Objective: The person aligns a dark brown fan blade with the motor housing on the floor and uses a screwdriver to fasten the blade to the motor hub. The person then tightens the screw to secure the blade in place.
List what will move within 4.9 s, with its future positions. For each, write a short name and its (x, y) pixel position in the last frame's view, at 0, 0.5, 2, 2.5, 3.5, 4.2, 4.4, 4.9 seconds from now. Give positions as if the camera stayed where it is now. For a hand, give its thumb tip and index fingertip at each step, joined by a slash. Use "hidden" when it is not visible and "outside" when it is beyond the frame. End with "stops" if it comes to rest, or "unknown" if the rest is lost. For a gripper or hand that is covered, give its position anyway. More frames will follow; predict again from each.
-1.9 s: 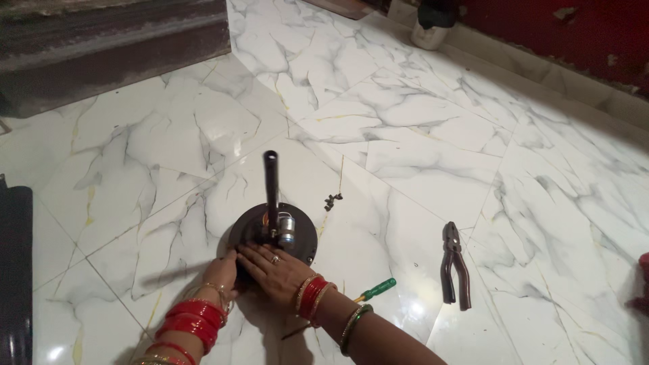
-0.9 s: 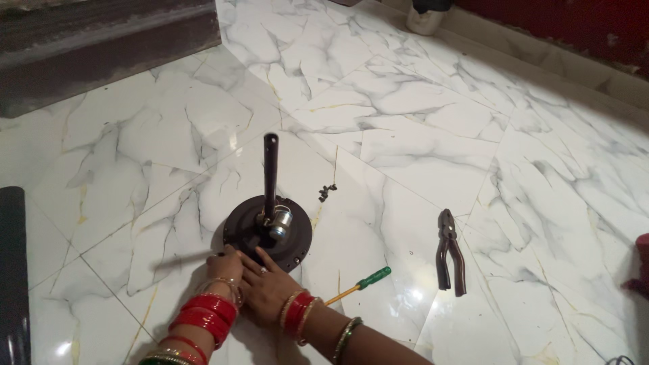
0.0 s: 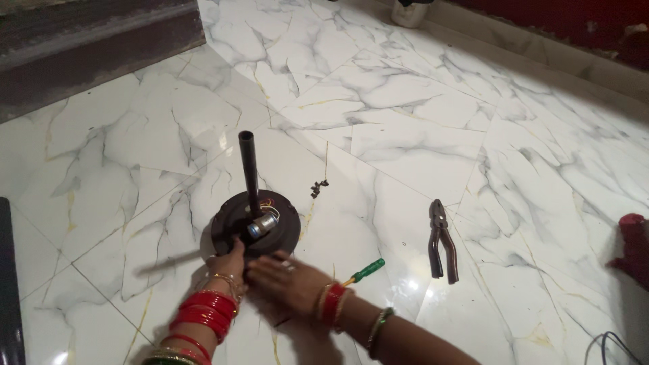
dark round fan motor with downrod: (256, 225) (255, 227) (250, 232) (253, 239) (246, 238) stops
left hand: (239, 239)/(219, 261) (211, 245)/(195, 253) (251, 250)/(214, 226) (246, 254)/(220, 215) (243, 255)/(205, 224) (242, 257)/(197, 231) (249, 260)/(203, 230) (253, 262)/(233, 223)
right hand: (275, 295)/(251, 271) (310, 271)/(289, 242) (249, 245)/(258, 204) (245, 247)/(229, 206) (242, 245)/(236, 207) (242, 269)/(251, 236) (260, 288)/(262, 270) (247, 252)/(248, 218)

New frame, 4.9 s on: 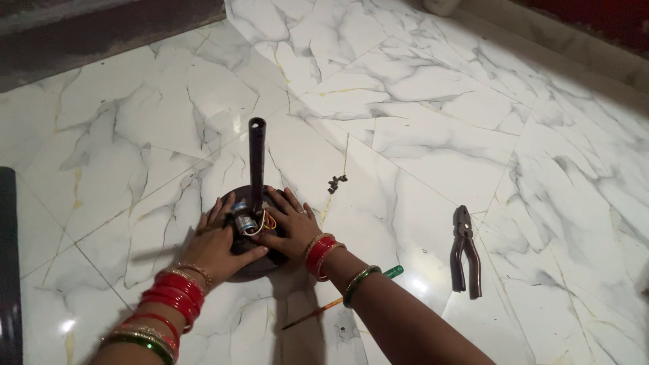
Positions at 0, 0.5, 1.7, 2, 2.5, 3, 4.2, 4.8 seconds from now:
left hand: (262, 255)/(244, 212) (264, 258)/(228, 198) (228, 243)/(195, 205) (230, 229)/(194, 224) (232, 227)/(207, 206) (232, 232)/(221, 196) (232, 230)/(211, 202) (260, 254)/(236, 227)
right hand: (257, 244)/(259, 208) (258, 237)/(261, 205) (248, 239)/(266, 200) (246, 237)/(267, 199) (260, 258)/(267, 214) (252, 261)/(242, 191) (266, 271)/(260, 192) (255, 261)/(276, 201)

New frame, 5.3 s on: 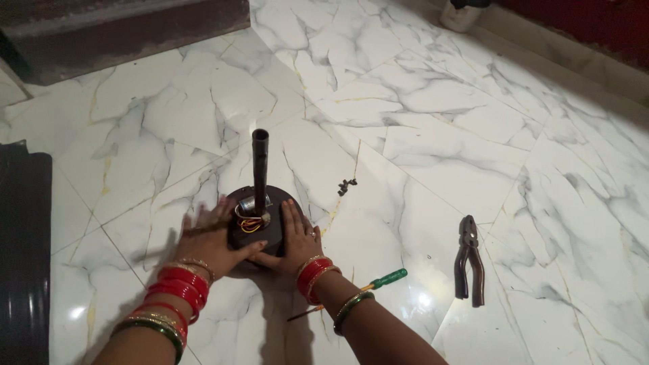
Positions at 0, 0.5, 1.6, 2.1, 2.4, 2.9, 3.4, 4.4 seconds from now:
dark round fan motor with downrod: (260, 225) (267, 220) (281, 215) stops
dark brown fan blade: (21, 248) (21, 248) (35, 274) (39, 277) (36, 276) (47, 245) (171, 129) (224, 116)
left hand: (262, 249)/(233, 203) (198, 259)/(179, 221) (60, 314)/(26, 289) (84, 317)/outside (81, 314)/outside (81, 279)/outside (185, 227)/(106, 168) (258, 203)/(184, 152)
right hand: (253, 258)/(287, 201) (257, 252)/(296, 202) (163, 295)/(167, 266) (122, 312)/(126, 274) (130, 310)/(126, 275) (149, 296)/(148, 260) (190, 181)/(203, 175) (343, 174)/(369, 153)

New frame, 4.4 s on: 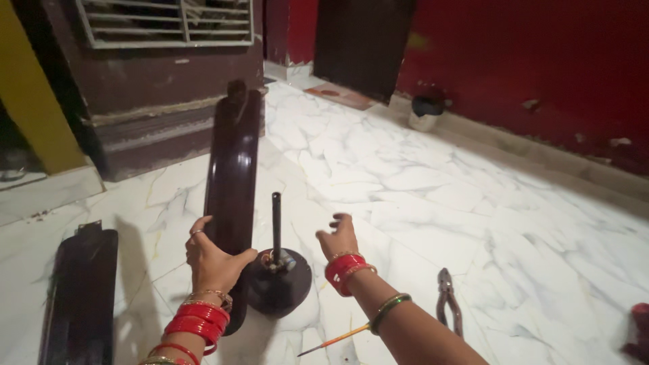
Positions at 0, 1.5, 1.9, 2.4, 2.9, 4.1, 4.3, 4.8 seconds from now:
dark round fan motor with downrod: (277, 279) (315, 278) (322, 273) (318, 280) stops
dark brown fan blade: (231, 198) (243, 237) (237, 239) (195, 274) (191, 266) (145, 308) (132, 326) (139, 347)
left hand: (253, 252)/(206, 219) (241, 287)/(215, 248) (227, 293)/(215, 241) (166, 339)/(169, 273) (154, 340)/(161, 263) (202, 326)/(226, 253) (236, 323)/(239, 241) (227, 338)/(232, 262)
right hand: (317, 233)/(336, 218) (310, 255)/(316, 255) (325, 255)/(336, 252) (274, 241)/(292, 243) (256, 248)/(258, 242) (294, 228)/(286, 223) (285, 231)/(276, 226) (295, 275)/(295, 280)

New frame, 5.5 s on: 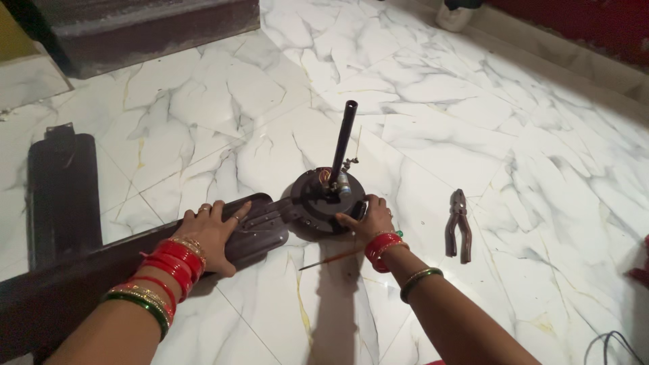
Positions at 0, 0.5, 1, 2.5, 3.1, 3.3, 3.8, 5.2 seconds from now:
dark round fan motor with downrod: (329, 201) (325, 198) (315, 190) (311, 188) (313, 193) (313, 193) (313, 193) (297, 187)
dark brown fan blade: (137, 269) (142, 273) (155, 285) (154, 281) (165, 266) (165, 265) (157, 267) (163, 268)
left hand: (227, 275)/(247, 201) (226, 274)/(242, 200) (241, 278)/(248, 206) (240, 282)/(242, 205) (240, 275)/(240, 201) (239, 275)/(240, 200) (236, 274)/(243, 201) (230, 277)/(230, 204)
right hand: (337, 219)/(366, 200) (312, 215)/(358, 193) (299, 213)/(346, 190) (299, 213)/(343, 188) (350, 183)/(363, 187) (354, 181)/(358, 172) (349, 178)/(344, 177) (329, 210)/(333, 177)

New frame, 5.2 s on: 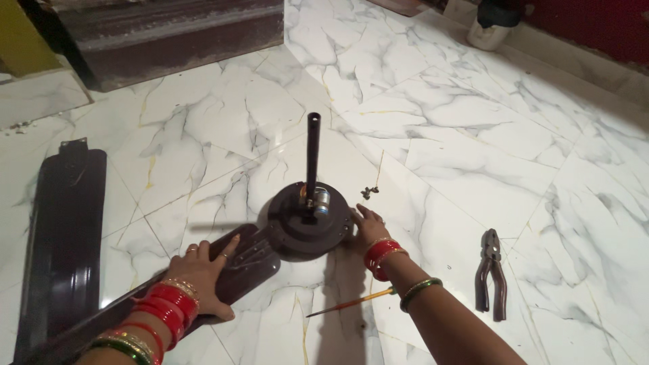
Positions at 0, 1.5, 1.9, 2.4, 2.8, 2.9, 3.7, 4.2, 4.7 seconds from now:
dark round fan motor with downrod: (309, 218) (296, 216) (305, 226) (328, 234) stops
dark brown fan blade: (152, 309) (138, 317) (139, 316) (139, 323) (136, 325) (135, 321) (130, 324) (137, 324) (142, 319)
left hand: (226, 323)/(234, 237) (226, 323)/(228, 237) (228, 324)/(235, 236) (230, 336)/(248, 245) (222, 342)/(242, 249) (222, 338)/(242, 247) (227, 339)/(243, 246) (235, 341)/(252, 247) (234, 336)/(250, 246)
right hand: (343, 244)/(350, 208) (292, 196)/(294, 187) (304, 192)/(309, 200) (328, 209)/(331, 213) (341, 253)/(369, 227) (341, 258)/(368, 228) stops

